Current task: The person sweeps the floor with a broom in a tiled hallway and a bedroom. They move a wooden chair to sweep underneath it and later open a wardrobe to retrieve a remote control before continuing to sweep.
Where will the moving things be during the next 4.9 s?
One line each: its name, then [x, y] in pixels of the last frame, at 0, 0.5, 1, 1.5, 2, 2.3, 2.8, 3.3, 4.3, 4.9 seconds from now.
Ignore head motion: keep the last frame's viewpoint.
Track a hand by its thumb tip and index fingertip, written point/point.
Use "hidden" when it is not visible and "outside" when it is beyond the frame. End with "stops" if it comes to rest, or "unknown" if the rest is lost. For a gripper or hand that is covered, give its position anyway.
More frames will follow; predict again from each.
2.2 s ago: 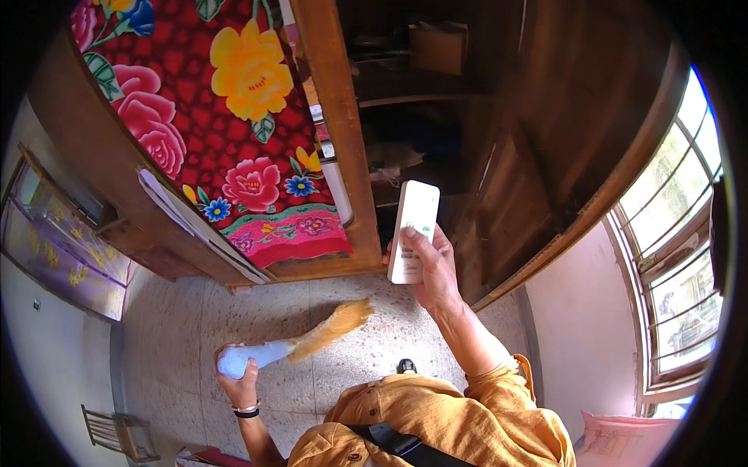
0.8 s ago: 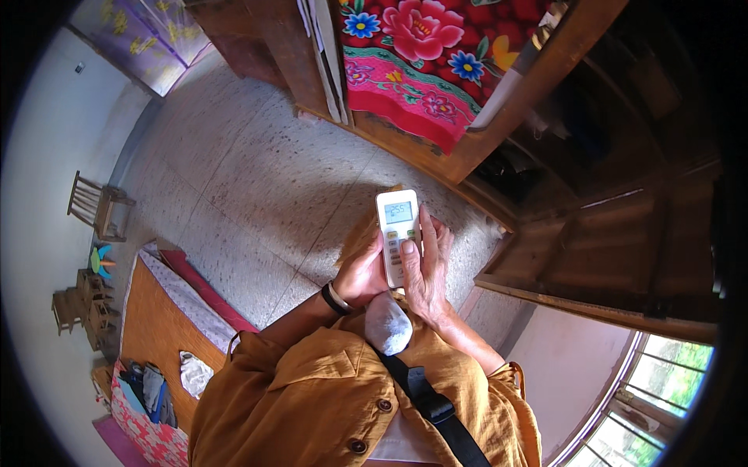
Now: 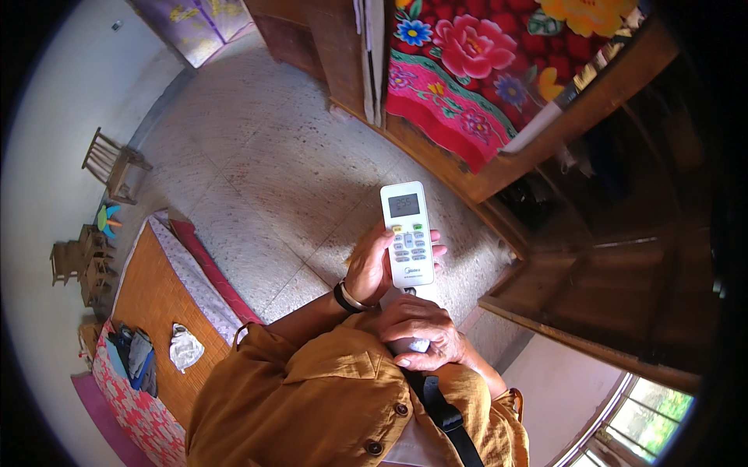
white remote control: [407, 233] [212, 233] [130, 382] [130, 459] [153, 320] [342, 220] [448, 233] [631, 181] [660, 136] [660, 136]
straw broom with white wrapped handle: [392, 304] [352, 279] [336, 300] [345, 295] [350, 262] [411, 271] [411, 285] [404, 270] [398, 266] [385, 255]
wooden wardrobe door: [596, 304] [596, 304] [596, 304] [596, 304] [596, 304] [596, 304] [596, 304] [596, 304] [596, 304] [654, 304]
left hand: [387, 229]/[419, 221] [202, 236]/[219, 204] [121, 384]/[118, 365] [127, 466]/[120, 454] [133, 327]/[145, 304] [307, 211]/[348, 211] [417, 225]/[444, 229] [396, 259]/[403, 246] [386, 283]/[389, 271] [354, 238]/[375, 270]
right hand: [392, 358]/[388, 337] [393, 297]/[386, 281] [331, 272]/[330, 270] [326, 262]/[323, 262] [323, 331]/[316, 313] [374, 333]/[363, 325] [420, 265]/[460, 236] [600, 187]/[629, 189] [594, 187]/[615, 182] [520, 319]/[541, 330]

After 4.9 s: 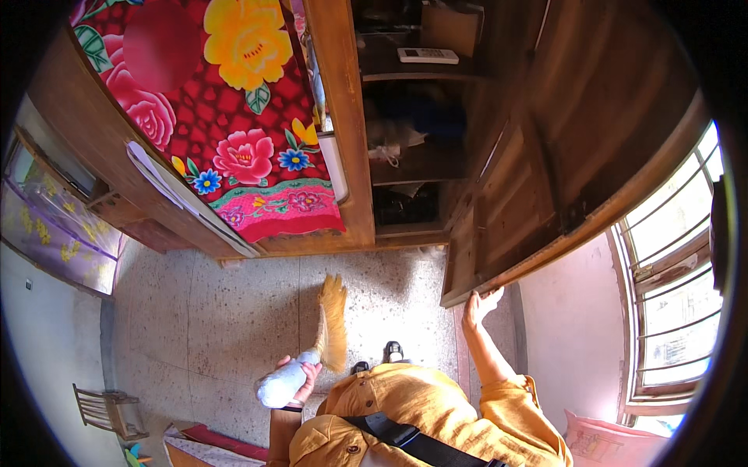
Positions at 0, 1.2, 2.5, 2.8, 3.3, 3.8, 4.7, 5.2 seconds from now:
straw broom with white wrapped handle: [317, 351] [317, 354] [448, 442] [455, 435] [435, 404] [431, 395] [334, 424] [310, 435]
wooden wardrobe door: [561, 169] [366, 202] stops
left hand: [284, 358]/[321, 366] [265, 398]/[292, 411] [423, 438]/[431, 439] [428, 440]/[432, 438] [383, 454]/[389, 431] [391, 437]/[394, 438] outside outside
right hand: [475, 296]/[500, 285] [339, 296]/[341, 290] [439, 426]/[433, 422] [436, 411]/[432, 413] [400, 401]/[417, 403] [401, 402]/[419, 400] [305, 443]/[324, 437] [286, 452]/[286, 453]

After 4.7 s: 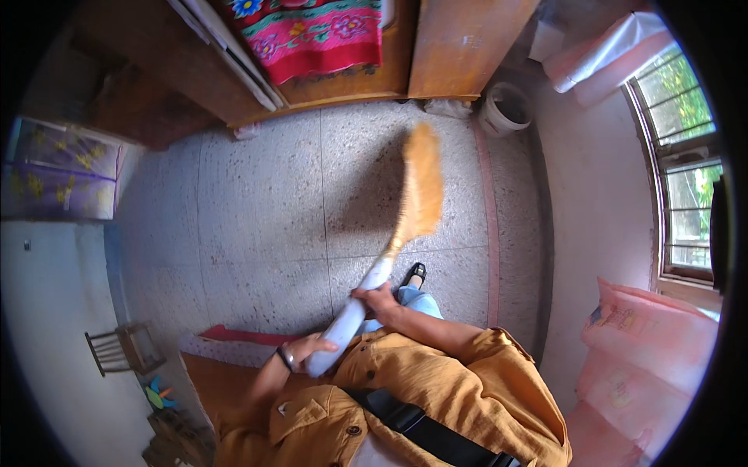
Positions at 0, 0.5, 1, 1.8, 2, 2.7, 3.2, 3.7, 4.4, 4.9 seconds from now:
straw broom with white wrapped handle: [389, 253] [356, 280] [317, 238] [304, 194] [314, 184] [308, 180] [266, 235] [261, 241] [285, 292] [204, 307]
left hand: [337, 346]/[347, 342] [320, 364]/[325, 356] [315, 329]/[325, 331] [312, 270]/[327, 272] [315, 267]/[329, 269] [286, 234]/[303, 240] [273, 302]/[293, 294] [271, 295]/[286, 292] [284, 361]/[295, 354] [239, 359]/[236, 350]
right hand: [353, 291]/[372, 284] [326, 315]/[325, 319] [308, 276]/[316, 275] [305, 234]/[320, 227] [317, 231]/[326, 224] [313, 210]/[318, 209] [281, 271]/[288, 265] [277, 268]/[282, 265] [291, 318]/[295, 321] [228, 330]/[233, 328]

